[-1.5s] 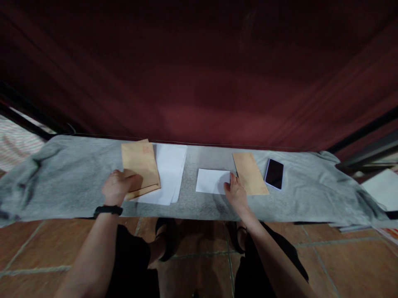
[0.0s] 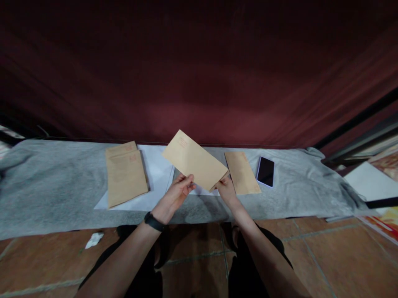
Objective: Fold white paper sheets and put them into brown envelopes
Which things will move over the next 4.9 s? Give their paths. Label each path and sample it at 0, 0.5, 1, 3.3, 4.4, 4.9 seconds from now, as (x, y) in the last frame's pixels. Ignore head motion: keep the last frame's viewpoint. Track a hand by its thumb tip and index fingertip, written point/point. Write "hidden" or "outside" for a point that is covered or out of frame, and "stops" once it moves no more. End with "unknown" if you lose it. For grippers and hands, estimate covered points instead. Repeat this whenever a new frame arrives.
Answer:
folded white paper sheet: (204, 190) (204, 190) (204, 190) (204, 190) (215, 182) (223, 173)
brown envelope: (195, 161) (198, 173) (193, 186) (195, 188) (184, 177) (183, 176)
left hand: (193, 177)/(191, 177) (208, 202)/(211, 184) (199, 202)/(206, 175) (198, 198)/(215, 180) (188, 188)/(189, 162) (189, 189)/(189, 162)

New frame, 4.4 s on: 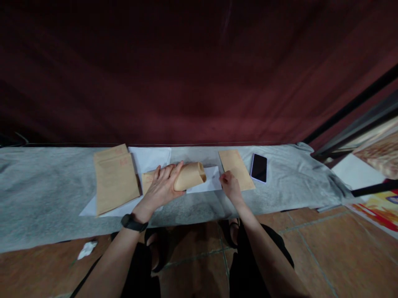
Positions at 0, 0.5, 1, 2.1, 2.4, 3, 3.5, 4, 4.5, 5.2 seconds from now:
folded white paper sheet: (208, 181) (215, 172) (216, 170) (216, 175) (215, 174) hidden hidden hidden hidden hidden
brown envelope: (177, 178) (177, 178) (173, 177) (188, 181) (188, 181) (189, 181) (202, 164) (199, 168) (193, 171) (198, 174)
left hand: (183, 189)/(182, 163) (183, 190)/(182, 162) (181, 187)/(179, 160) (195, 195)/(196, 167) (195, 194)/(198, 167) (194, 194)/(199, 168) (195, 179)/(184, 159) (203, 188)/(200, 183) (192, 190)/(190, 184) (187, 187)/(186, 184)
right hand: (220, 178)/(221, 178) (222, 175)/(223, 177) (227, 173)/(226, 174) (212, 178)/(212, 184) (211, 179)/(211, 186) (213, 180)/(217, 175) (221, 177)/(220, 176) (211, 184)/(211, 180) (211, 188)/(211, 181) (204, 194)/(202, 181)

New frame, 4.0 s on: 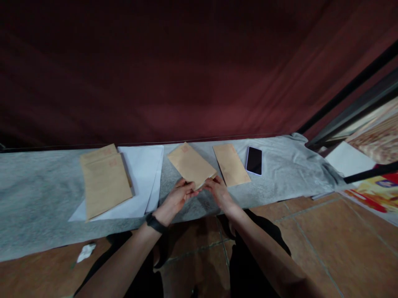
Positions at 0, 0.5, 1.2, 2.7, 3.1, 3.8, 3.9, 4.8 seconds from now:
brown envelope: (192, 165) (187, 168) (191, 172) stops
left hand: (197, 185)/(194, 180) (186, 188)/(185, 182) (181, 185)/(180, 182) (205, 188)/(207, 176) (207, 201)/(207, 185) (207, 207)/(206, 191) (207, 208)/(207, 191) (205, 213)/(206, 194)
right hand: (205, 181)/(205, 177) (206, 184)/(205, 178) (199, 191)/(196, 178) (211, 184)/(203, 184) (203, 186)/(196, 181) (190, 180)/(185, 171) (189, 176)/(185, 168) (190, 172)/(189, 160)

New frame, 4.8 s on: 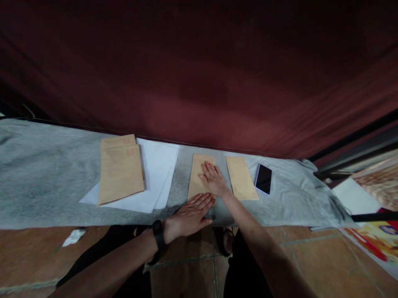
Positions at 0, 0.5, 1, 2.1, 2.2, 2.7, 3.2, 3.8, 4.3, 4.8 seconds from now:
left hand: (212, 222)/(215, 202) (204, 227)/(213, 211) (196, 199)/(202, 194) (201, 209)/(205, 193) (202, 210)/(205, 191) (203, 180)/(206, 170) (212, 180)/(216, 172) (204, 196)/(212, 188) (197, 194)/(201, 182) (205, 196)/(209, 186)
right hand: (202, 177)/(202, 165) (207, 195)/(204, 182) (210, 204)/(208, 189) (209, 206)/(207, 190) (209, 205)/(206, 190) (207, 204)/(204, 190) (207, 204)/(201, 198) (209, 199)/(205, 197) (201, 216)/(200, 200) (207, 214)/(206, 200)

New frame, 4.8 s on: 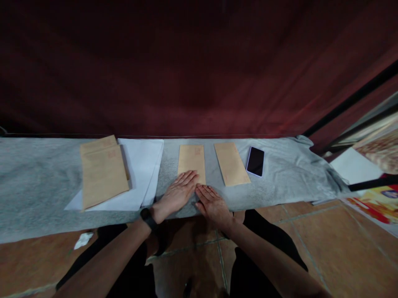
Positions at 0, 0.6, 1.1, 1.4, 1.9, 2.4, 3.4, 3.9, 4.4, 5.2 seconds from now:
brown envelope: (192, 168) (193, 168) (193, 166) (192, 168) (191, 168) (191, 169) (190, 169) (191, 166) (201, 156) (188, 174)
left hand: (193, 187)/(198, 176) (203, 157)/(203, 149) (198, 181)/(199, 170) (196, 198)/(195, 184) (195, 204)/(194, 187) (192, 208)/(189, 190) (183, 200)/(185, 188) unknown
right hand: (197, 205)/(195, 191) (197, 201)/(195, 190) (195, 203)/(193, 192) (197, 202)/(193, 193) (199, 203)/(191, 192) (198, 205)/(195, 192) (198, 204)/(198, 191) (198, 199)/(200, 186) (209, 185)/(202, 186) (194, 208)/(193, 192)

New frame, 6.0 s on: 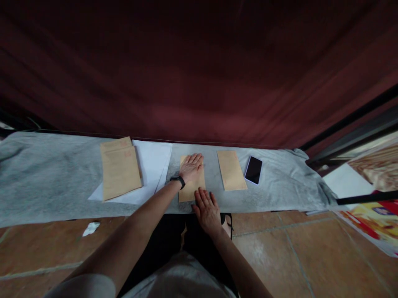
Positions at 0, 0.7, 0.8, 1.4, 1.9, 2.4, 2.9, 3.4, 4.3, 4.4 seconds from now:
left hand: (201, 166)/(204, 158) (199, 200)/(202, 188) (195, 202)/(200, 191) (191, 209)/(194, 197) (195, 215)/(199, 199) (194, 216)/(199, 199) (195, 216)/(197, 201) (191, 216)/(191, 198) (193, 204)/(198, 192) (193, 201)/(198, 189)
right hand: (195, 206)/(196, 192) (200, 208)/(197, 196) (201, 208)/(197, 196) (192, 194)/(189, 185) (193, 170)/(195, 160) (186, 171)/(184, 163) (188, 184)/(185, 173) (193, 211)/(196, 194) stops

